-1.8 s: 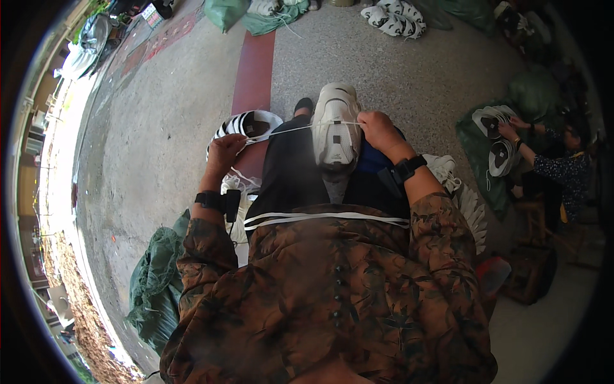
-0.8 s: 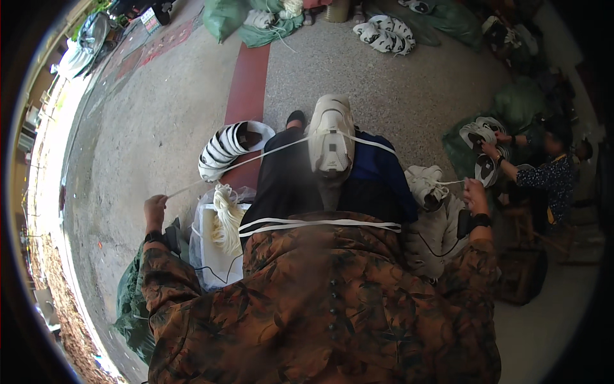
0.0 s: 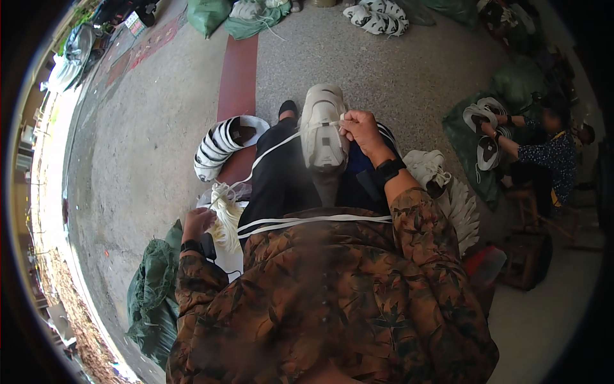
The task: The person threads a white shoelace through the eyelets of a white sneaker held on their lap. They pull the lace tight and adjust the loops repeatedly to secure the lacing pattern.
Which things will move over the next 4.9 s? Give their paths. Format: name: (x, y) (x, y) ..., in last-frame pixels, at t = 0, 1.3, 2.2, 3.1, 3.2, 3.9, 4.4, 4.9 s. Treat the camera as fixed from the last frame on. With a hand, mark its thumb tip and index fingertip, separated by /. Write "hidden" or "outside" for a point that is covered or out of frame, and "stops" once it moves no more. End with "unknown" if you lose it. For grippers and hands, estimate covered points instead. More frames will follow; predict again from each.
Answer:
white shoelace: (317, 127) (315, 122) (338, 110) (306, 133) (305, 130) (307, 122) (314, 119) (316, 119)
left hand: (209, 210)/(211, 210) (243, 161)/(245, 157) (322, 128)/(318, 131) (266, 154)/(271, 154) (270, 157)/(273, 152) (299, 134)/(302, 135) (311, 120)/(308, 117) (314, 122)/(307, 119)
right hand: (339, 123)/(340, 126) (326, 116)/(329, 119) (323, 129)/(324, 128) (322, 136)/(322, 134) (324, 136)/(321, 129) (324, 135)/(320, 119) (324, 137)/(320, 118) (326, 130)/(319, 117)

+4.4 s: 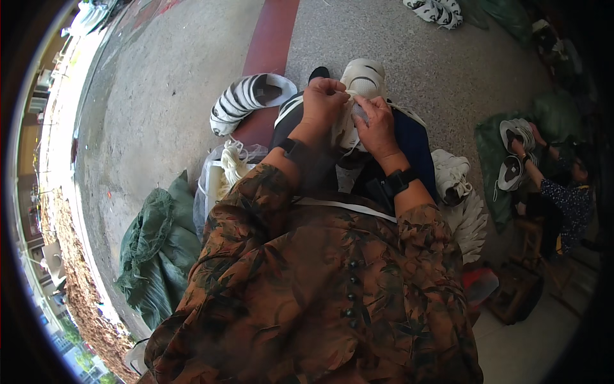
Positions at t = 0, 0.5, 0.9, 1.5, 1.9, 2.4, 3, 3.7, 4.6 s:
white shoelace: (349, 95) (351, 95) (344, 89) (334, 92) (347, 98) (377, 111) (368, 106) (372, 106) (363, 114)
left hand: (346, 96)/(343, 92) (348, 98)/(341, 93) (349, 107)/(346, 107) (347, 104)/(348, 100) (347, 103)/(342, 84) (349, 152)/(363, 147) (358, 157)/(362, 153) (362, 111)/(363, 110) (365, 123)/(367, 122)
right hand: (356, 117)/(356, 96) (360, 110)/(355, 95) (362, 105)/(354, 93) (357, 109)/(356, 106) (351, 119)/(353, 121) (435, 121)/(436, 139) (390, 116)/(387, 113) (385, 109)/(381, 107) (367, 128)/(362, 129)

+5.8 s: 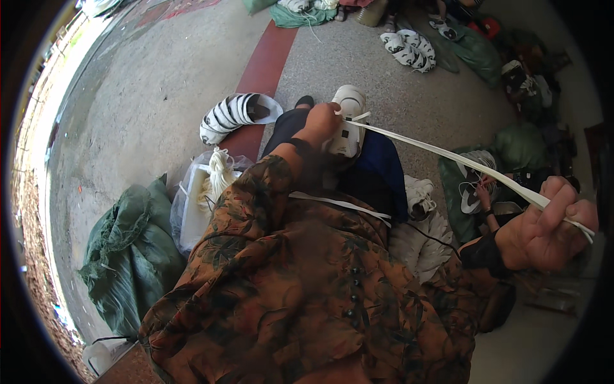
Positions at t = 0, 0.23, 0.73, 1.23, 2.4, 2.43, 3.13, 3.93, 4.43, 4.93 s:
white shoelace: (422, 145) (423, 147) (429, 147) (438, 145) (343, 158) (343, 158) (348, 146) (353, 132) (350, 128) (350, 128)
left hand: (338, 118)/(337, 114) (341, 121)/(339, 118) (339, 116)/(337, 114) (332, 110)/(331, 110) (357, 159)/(355, 158) (357, 159)/(355, 158) (372, 175)/(358, 186) (368, 178)/(368, 173) (370, 179)/(366, 171) (375, 178)/(366, 172)
right hand: (577, 213)/(561, 212) (574, 210)/(560, 210) (569, 211)/(559, 210) (573, 206)/(565, 182) (355, 125)/(354, 125) (354, 125)/(354, 126) (341, 116)/(351, 120) (358, 133)/(361, 139) (356, 141)/(356, 136) (360, 131)/(358, 129)

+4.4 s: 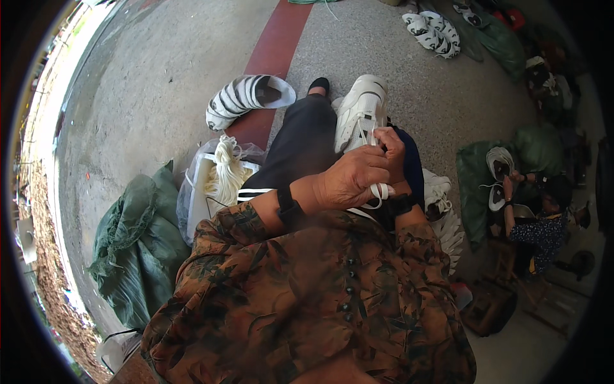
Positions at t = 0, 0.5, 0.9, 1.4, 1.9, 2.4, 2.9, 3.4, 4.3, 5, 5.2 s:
white shoelace: (367, 134) (368, 134) (365, 134) (354, 131) (361, 123) (363, 122) (362, 118) (355, 112) (369, 114) (359, 119) (347, 114)
left hand: (387, 197)/(383, 186) (392, 197)/(383, 188) (390, 196)/(381, 187) (215, 113)/(223, 126) (253, 129)/(252, 119) (326, 120)/(333, 114) (197, 140)/(198, 140) (185, 182)/(183, 184) (346, 123)/(341, 125) (340, 124)/(335, 126) (347, 128)/(341, 131)
right hand: (373, 140)/(373, 134) (377, 128)/(376, 126) (366, 137)/(368, 131) (427, 142)/(429, 155) (427, 155)/(432, 144) (390, 140)/(386, 136) (479, 199)/(478, 199) (474, 238)/(474, 239) (379, 117)/(384, 121) (372, 118)/(375, 120) (371, 121)/(372, 122)

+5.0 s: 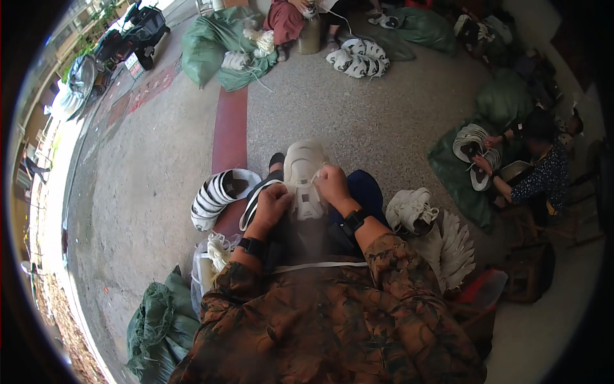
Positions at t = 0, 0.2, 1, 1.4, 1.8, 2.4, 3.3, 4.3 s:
white shoelace: (305, 183) (293, 184) (276, 187) (294, 179) (293, 187) (255, 203) (257, 194) (310, 179)
left hand: (290, 196)/(287, 199) (297, 196)/(293, 201) (305, 182)/(303, 185) (292, 209)/(287, 212) (292, 193)/(291, 194) (292, 180)/(290, 177) (297, 193)/(293, 194) (319, 196)/(310, 191)
right hand: (317, 177)/(320, 177) (316, 181)/(318, 181) (307, 181)/(308, 182) (312, 182)/(313, 184) (307, 190)/(308, 189) (306, 195)/(303, 184) (300, 188)/(302, 189) (357, 160)/(357, 164)

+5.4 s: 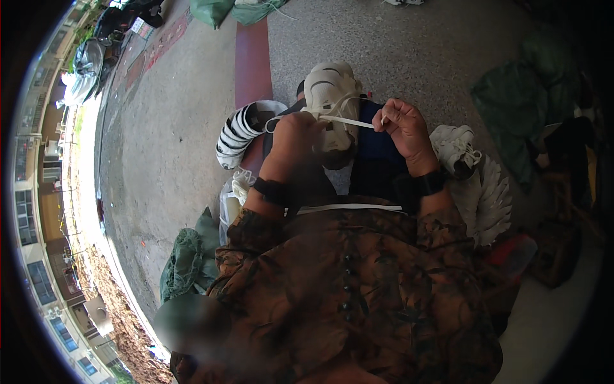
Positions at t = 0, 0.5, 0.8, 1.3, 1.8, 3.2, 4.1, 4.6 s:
white shoelace: (336, 118) (344, 129) (332, 116) (334, 114) (334, 115) (334, 113) (332, 119) (334, 111)
left hand: (325, 127)/(315, 129) (334, 123)/(330, 122) (251, 143)/(248, 142) (270, 137)/(271, 132) (316, 117)/(314, 113) (314, 107)/(313, 102) (287, 124)/(284, 122) (325, 118)/(321, 107)
right hand: (387, 107)/(387, 119) (374, 120)/(379, 133) (467, 111)/(467, 122) (381, 112)/(383, 105) (343, 107)/(345, 112) (345, 117)/(353, 119) (408, 104)/(410, 96) (350, 114)/(349, 103)

